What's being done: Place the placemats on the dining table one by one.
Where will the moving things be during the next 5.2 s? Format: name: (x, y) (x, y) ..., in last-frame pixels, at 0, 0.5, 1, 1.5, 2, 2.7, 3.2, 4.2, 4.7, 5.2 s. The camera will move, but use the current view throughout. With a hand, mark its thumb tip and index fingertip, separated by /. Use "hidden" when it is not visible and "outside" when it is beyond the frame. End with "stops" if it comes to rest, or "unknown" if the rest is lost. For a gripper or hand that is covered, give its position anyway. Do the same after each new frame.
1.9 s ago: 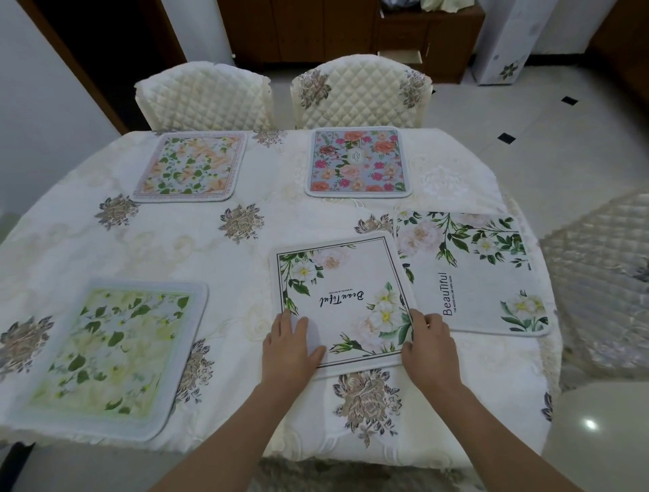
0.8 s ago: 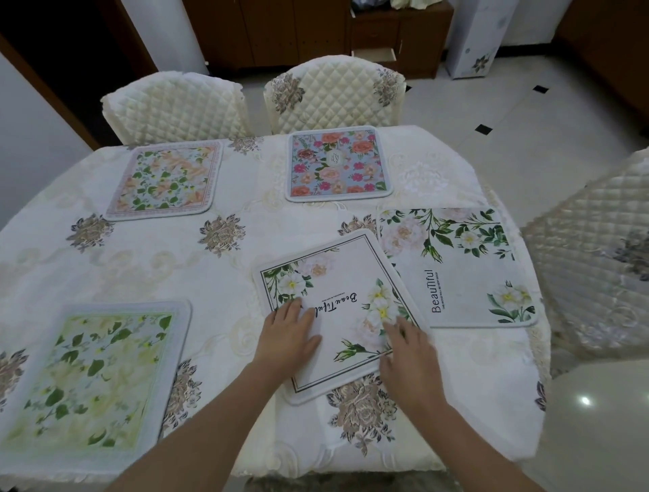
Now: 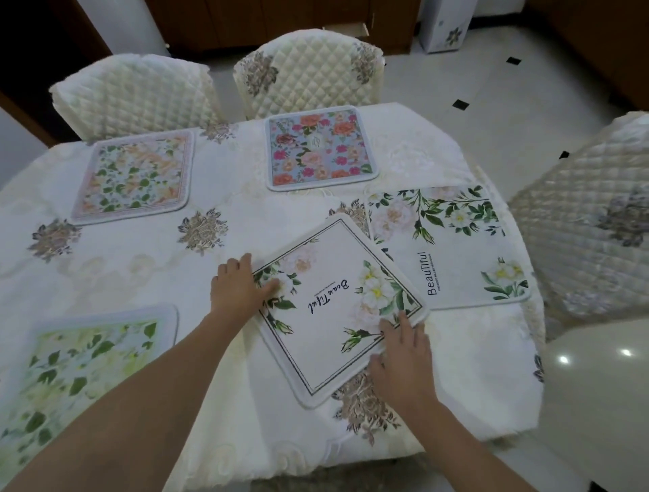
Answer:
white floral placemat with black border: (333, 302) (306, 325) (325, 332) (326, 329) (313, 313) (310, 343) (313, 346) (338, 359) stops
left hand: (276, 278)/(247, 257) (226, 351)/(213, 366) (303, 422)/(291, 430) (273, 342)/(252, 304) (245, 335)/(232, 316) (241, 412)/(242, 382) (242, 423)/(244, 387) (265, 438)/(264, 401) (267, 442)/(267, 405) (274, 466)/(268, 427)
right hand: (375, 348)/(385, 312) (348, 333)/(352, 300) (340, 398)/(348, 358) (344, 389)/(364, 357) (346, 341)/(360, 312) (364, 373)/(371, 334) (382, 381)/(404, 366) (418, 402)/(433, 405) (418, 404)/(434, 407) (416, 425)/(426, 387)

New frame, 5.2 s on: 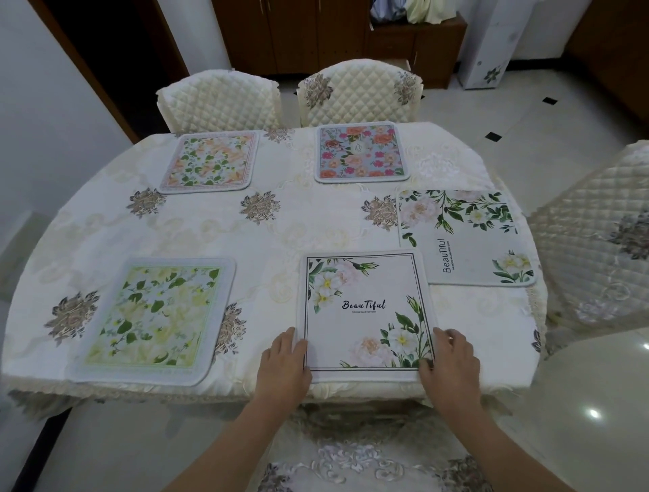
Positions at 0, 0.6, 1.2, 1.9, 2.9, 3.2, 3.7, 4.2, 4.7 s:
left hand: (303, 383)/(301, 354) (331, 320)/(322, 289) (343, 278)/(335, 256) (344, 273)/(345, 254) (328, 325)/(321, 296) (327, 350)/(323, 319) (353, 382)/(360, 351) (324, 402)/(341, 368) (322, 356)/(321, 336)
right hand: (423, 367)/(434, 339) (376, 314)/(381, 285) (365, 273)/(365, 246) (368, 273)/(365, 249) (399, 326)/(404, 298) (408, 351)/(408, 318) (374, 388)/(364, 348) (397, 405)/(386, 359) (407, 363)/(414, 332)

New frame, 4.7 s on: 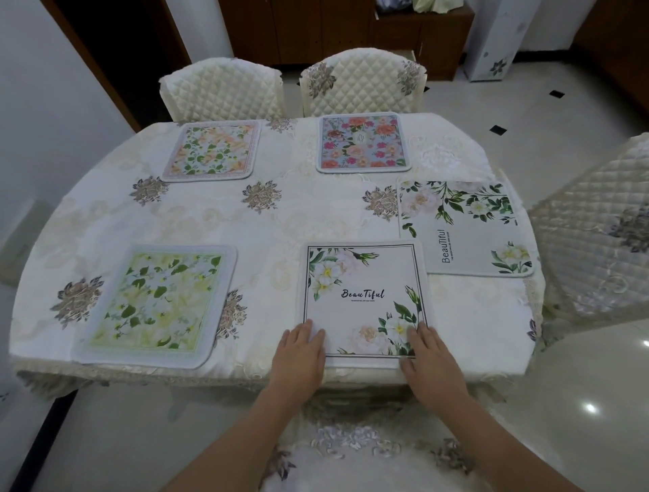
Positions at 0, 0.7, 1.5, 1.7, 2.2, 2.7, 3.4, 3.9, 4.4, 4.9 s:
white floral placemat without border: (462, 226) (462, 226) (462, 226) (462, 226) (462, 226) (464, 228) (465, 209) (474, 203) stops
left hand: (321, 341)/(320, 322) (330, 297)/(327, 285) (379, 316)/(373, 300) (393, 293)/(386, 274) (433, 247)/(417, 234) (430, 227)/(412, 218) (417, 199)/(420, 197) (395, 231)/(387, 227) (363, 265)/(356, 249) (339, 267)/(329, 251)
right hand: (403, 349)/(411, 319) (404, 297)/(410, 273) (428, 319)/(425, 295) (447, 294)/(445, 268) (500, 235)/(496, 220) (516, 216)/(510, 199) (523, 193)/(515, 173) (470, 217)/(464, 199) (381, 259)/(370, 241) (404, 267)/(407, 245)

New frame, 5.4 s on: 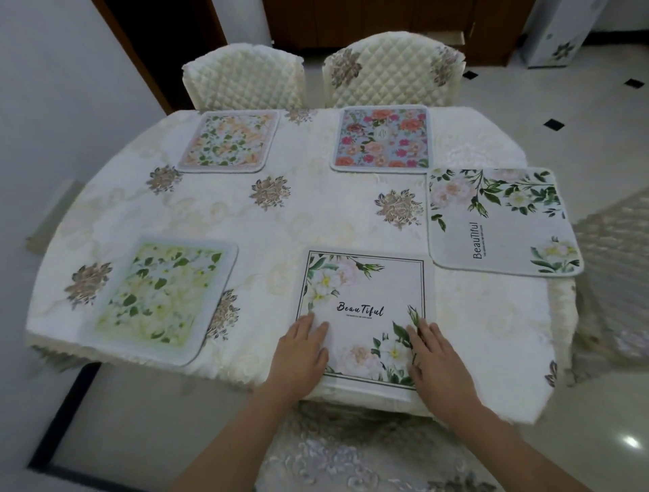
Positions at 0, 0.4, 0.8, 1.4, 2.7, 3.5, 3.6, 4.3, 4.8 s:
left hand: (324, 344)/(323, 317) (334, 385)/(337, 356) (327, 407)/(340, 382) (330, 404)/(332, 378) outside outside outside outside outside
right hand: (410, 354)/(411, 317) (414, 402)/(396, 358) (400, 426)/(377, 388) (422, 438)/(399, 398) outside outside outside outside outside

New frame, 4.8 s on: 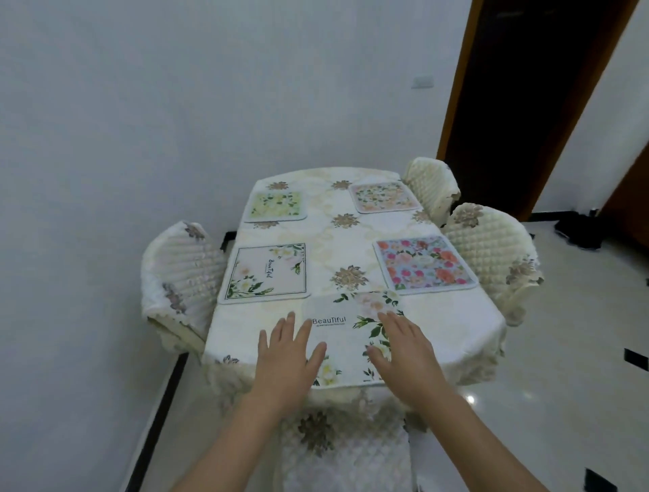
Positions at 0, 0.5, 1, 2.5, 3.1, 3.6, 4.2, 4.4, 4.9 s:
left hand: (322, 340)/(309, 313) (348, 339)/(324, 316) (333, 318)/(322, 306) (336, 303)/(336, 294) (324, 305)/(321, 295) (316, 339)/(314, 329) (340, 384)/(339, 370) (331, 385)/(329, 370) (351, 377)/(350, 364)
right hand: (371, 339)/(383, 307) (393, 328)/(396, 298) (387, 315)/(393, 296) (350, 304)/(348, 289) (374, 304)/(377, 290) (383, 337)/(387, 321) (364, 385)/(357, 363) (380, 382)/(372, 359) (372, 380)/(364, 359)

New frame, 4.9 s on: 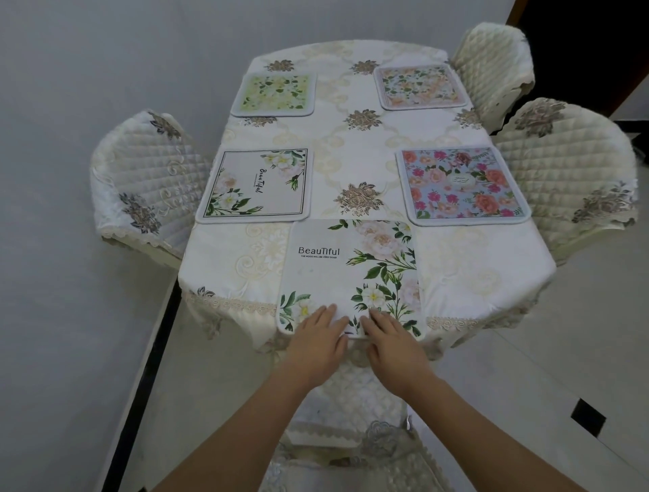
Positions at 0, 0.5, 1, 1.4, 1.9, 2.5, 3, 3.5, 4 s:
left hand: (345, 331)/(346, 312) (323, 287)/(321, 266) (326, 246)/(324, 231) (328, 256)/(324, 238) (323, 253)/(317, 239) (353, 219)/(339, 194) (535, 207)/(478, 145) outside outside/(554, 59)
right hand: (369, 338)/(363, 310) (391, 282)/(393, 263) (385, 241)/(390, 223) (384, 258)/(393, 234) (381, 257)/(389, 238) (404, 227)/(417, 198) (590, 216)/(594, 148) outside outside

